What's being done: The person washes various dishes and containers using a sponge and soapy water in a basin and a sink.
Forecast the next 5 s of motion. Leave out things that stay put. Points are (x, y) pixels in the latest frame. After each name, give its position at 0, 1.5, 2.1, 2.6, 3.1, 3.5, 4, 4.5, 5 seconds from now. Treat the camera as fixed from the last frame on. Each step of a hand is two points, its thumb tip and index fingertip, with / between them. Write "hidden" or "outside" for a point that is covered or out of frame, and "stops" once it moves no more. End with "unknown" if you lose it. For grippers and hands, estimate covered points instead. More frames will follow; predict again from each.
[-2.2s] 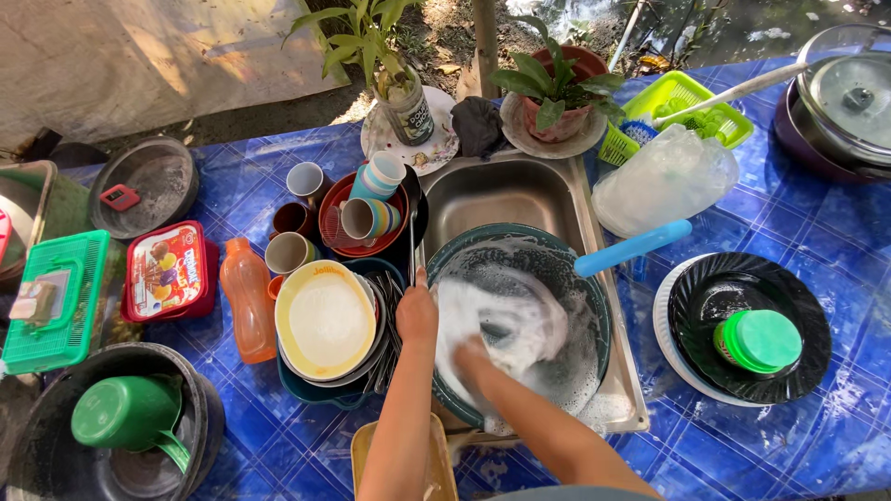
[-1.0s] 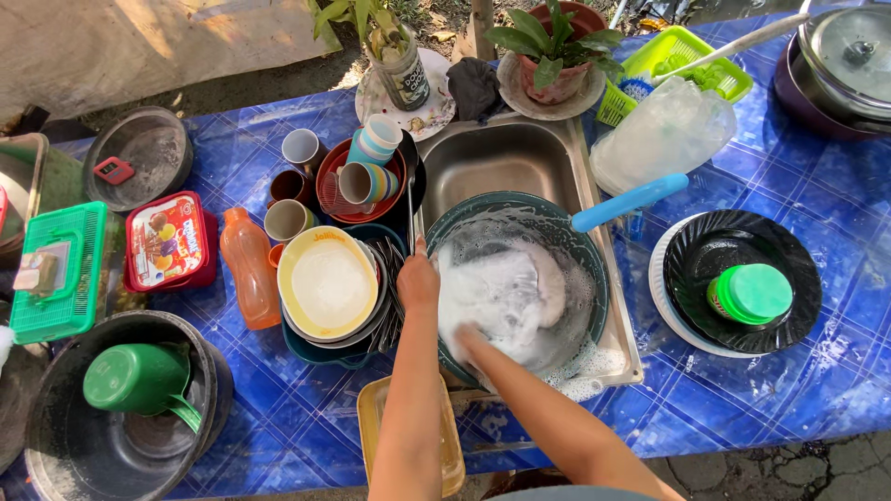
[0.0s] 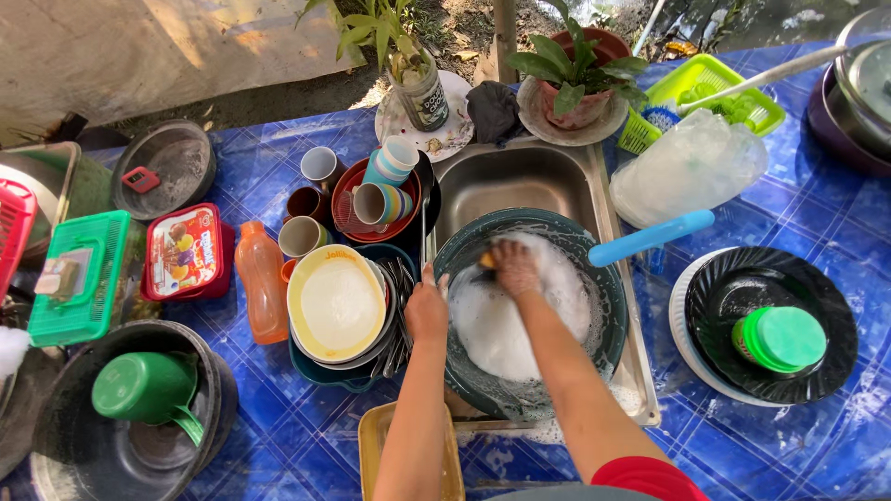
dark green plastic basin: (529, 313) (555, 238) (547, 287) (536, 343) (613, 380) (631, 397) (646, 394) (710, 387) (795, 395)
orange sponge: (489, 259) (582, 297) (570, 290) (567, 339) (649, 379) (665, 395) (682, 394) (745, 395) (802, 399)
stack of black and white plates with green jar: (766, 326) (766, 326) (766, 326) (766, 326) (766, 326) (766, 326) (793, 254) (791, 220) (791, 220)
left hand: (444, 276)/(426, 264) (539, 272)/(539, 265) (516, 298)/(506, 287) (447, 347)/(446, 340) (501, 361)/(502, 352) (522, 363)/(523, 361) (537, 361)/(539, 358) (602, 350)/(603, 349) (764, 365)/(779, 325)
right hand: (497, 265)/(494, 244) (574, 291)/(566, 289) (560, 289)/(558, 298) (591, 285)/(599, 277) (754, 362)/(754, 383) (744, 358)/(716, 373) (762, 299)/(739, 301) (840, 315)/(841, 313) (740, 360)/(763, 317)

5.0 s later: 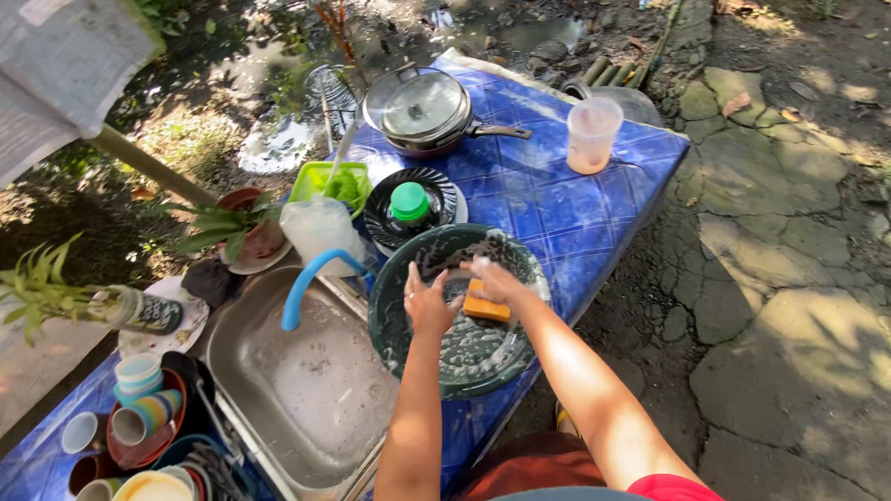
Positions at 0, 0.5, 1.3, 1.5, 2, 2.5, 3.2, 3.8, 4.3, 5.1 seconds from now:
clear plastic cup container: (592, 135) (592, 135) (585, 125) (545, 147) (381, 306) (341, 395) (328, 395) (345, 384) stops
clear round plastic lid: (596, 117) (596, 117) (589, 112) (549, 134) (374, 305) (333, 396) (316, 396) outside outside outside
left hand: (462, 298)/(445, 270) (576, 159)/(549, 156) (563, 121)/(553, 121) (521, 137)/(507, 141) (344, 297)/(331, 292) (316, 395)/(309, 389) (291, 398)/(297, 396) (190, 493)/(179, 480) (320, 379)/(322, 371) (310, 381)/(316, 377)
right hand: (472, 301)/(458, 267) (592, 184)/(632, 133) (573, 157)/(600, 112) (538, 177)/(561, 127) (379, 340)/(384, 277) (345, 426)/(340, 373) (349, 396)/(327, 352) (333, 391)/(340, 385) (330, 388)/(335, 398) (322, 358)/(319, 367)

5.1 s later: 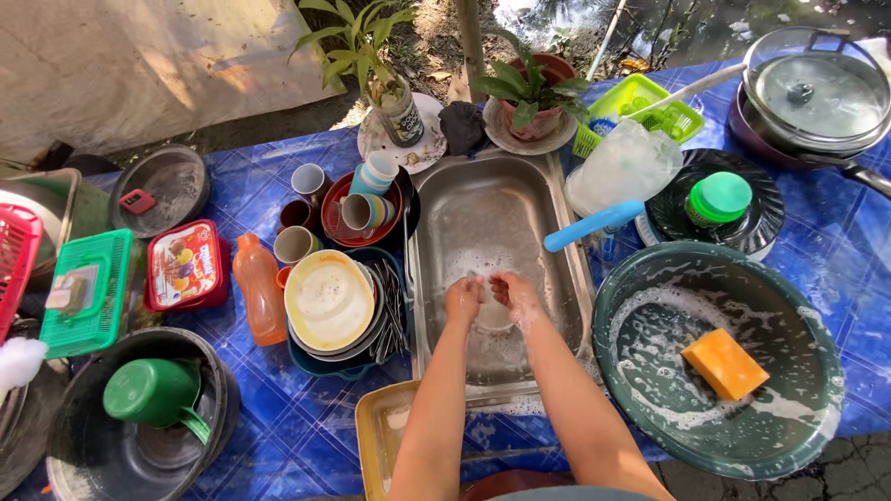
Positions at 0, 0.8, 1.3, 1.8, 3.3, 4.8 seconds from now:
clear round plastic lid: (331, 301) (331, 301) (331, 301) (331, 301) (400, 265) (489, 281)
pink plastic scoop: (486, 285) (496, 280) (481, 262) (451, 297) hidden (394, 276)
left hand: (478, 279)/(482, 278) (483, 253)/(493, 263) (483, 244)/(491, 247) (449, 273)/(434, 269) (428, 287)/(429, 269) (454, 274)/(463, 261)
right hand: (500, 267)/(490, 271) (499, 296)/(493, 305) (496, 285)/(495, 301) (493, 291)/(496, 297) (431, 250)/(427, 243) (480, 312)/(474, 285)

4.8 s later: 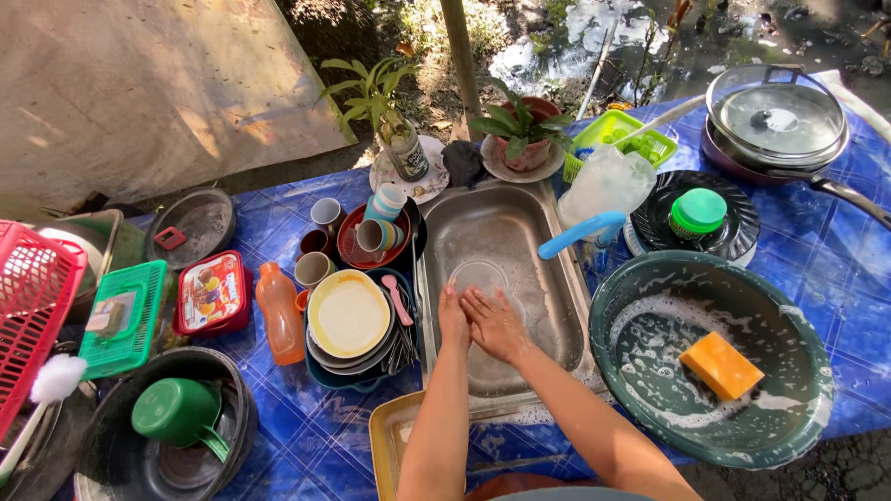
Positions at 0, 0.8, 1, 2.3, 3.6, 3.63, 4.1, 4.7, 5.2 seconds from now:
clear round plastic lid: (477, 285) (436, 309) (438, 308) (450, 294) (453, 291) (450, 293) (448, 279) (452, 280) (443, 284)
left hand: (448, 286)/(456, 275) (422, 307)/(423, 298) (424, 311)/(421, 301) (433, 304)/(428, 298) (447, 310)/(435, 297) (444, 311)/(430, 298) (444, 298)/(437, 284) (446, 295)/(435, 283) (444, 287)/(434, 283)
right hand: (474, 319)/(467, 295) (482, 303)/(482, 297) (471, 295)/(468, 287) (470, 284)/(472, 286) (490, 306)/(483, 292) (490, 307)/(483, 293) (464, 293)/(451, 269) (492, 305)/(496, 294) (457, 317)/(447, 283)

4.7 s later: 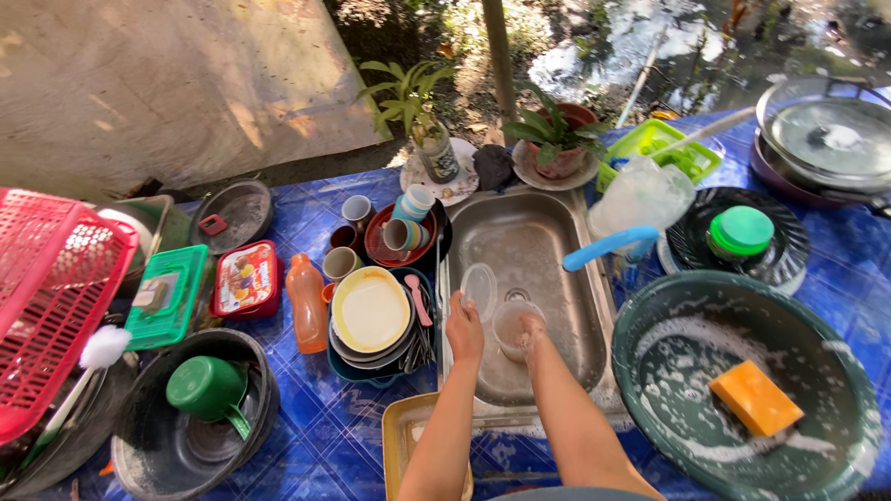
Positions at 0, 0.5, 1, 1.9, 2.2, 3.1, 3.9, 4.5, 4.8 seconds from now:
clear plastic cup container: (517, 328) (517, 328) (517, 328) (522, 329) (520, 332) (500, 328) (500, 322) (502, 334) (496, 314)
clear round plastic lid: (477, 291) (468, 294) (359, 304) stops
left hand: (470, 305)/(460, 293) (468, 297)/(459, 291) (355, 315)/(325, 311) (493, 322)/(499, 303) (491, 320)/(497, 304) (489, 300)/(487, 299) (482, 303)/(485, 294) (461, 323)/(471, 330) (459, 313)/(466, 317)
right hand: (516, 319)/(521, 309) (479, 329)/(471, 294) (418, 320)/(411, 311) (499, 318)/(501, 324) (494, 326)/(493, 335) (497, 356)/(493, 355) (509, 345)/(509, 344) (508, 294)/(512, 306) (517, 279)/(519, 293)

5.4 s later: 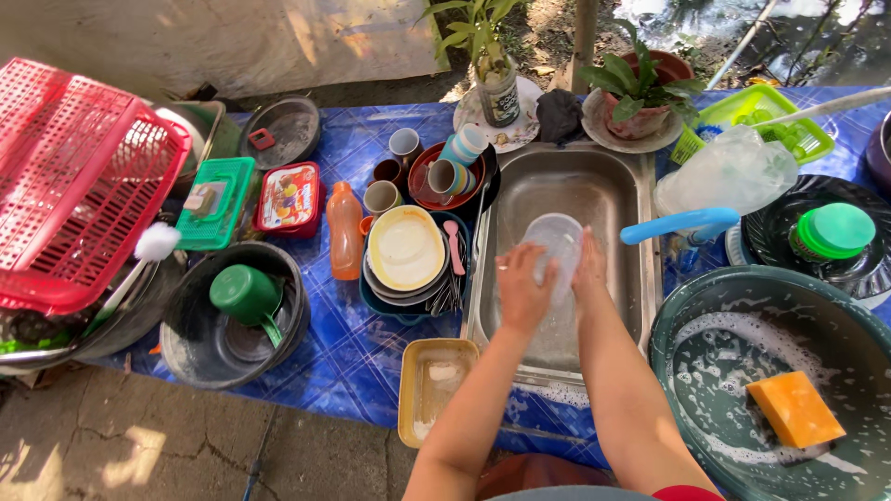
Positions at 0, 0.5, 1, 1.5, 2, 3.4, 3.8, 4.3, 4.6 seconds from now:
clear plastic cup container: (550, 255) (331, 276) (337, 319) (348, 332) stops
yellow rectangular plastic tub: (439, 392) (439, 392) (438, 395) (511, 370) (591, 281) (610, 267) (609, 280) (614, 289) (629, 304)
left hand: (554, 265)/(544, 251) (348, 292)/(300, 299) (397, 351)/(383, 353) (473, 362)/(469, 368) (543, 271)/(539, 275) (563, 254)/(556, 261) (564, 260)/(558, 265) (565, 263)/(559, 266) (577, 272)/(571, 277)
right hand: (584, 227)/(565, 229) (335, 304)/(341, 302) (342, 341)/(339, 335) (505, 274)/(506, 274) (663, 259)/(716, 269) (663, 253)/(664, 248) (665, 257)/(661, 255) (666, 267)/(683, 261) (782, 300)/(789, 307)

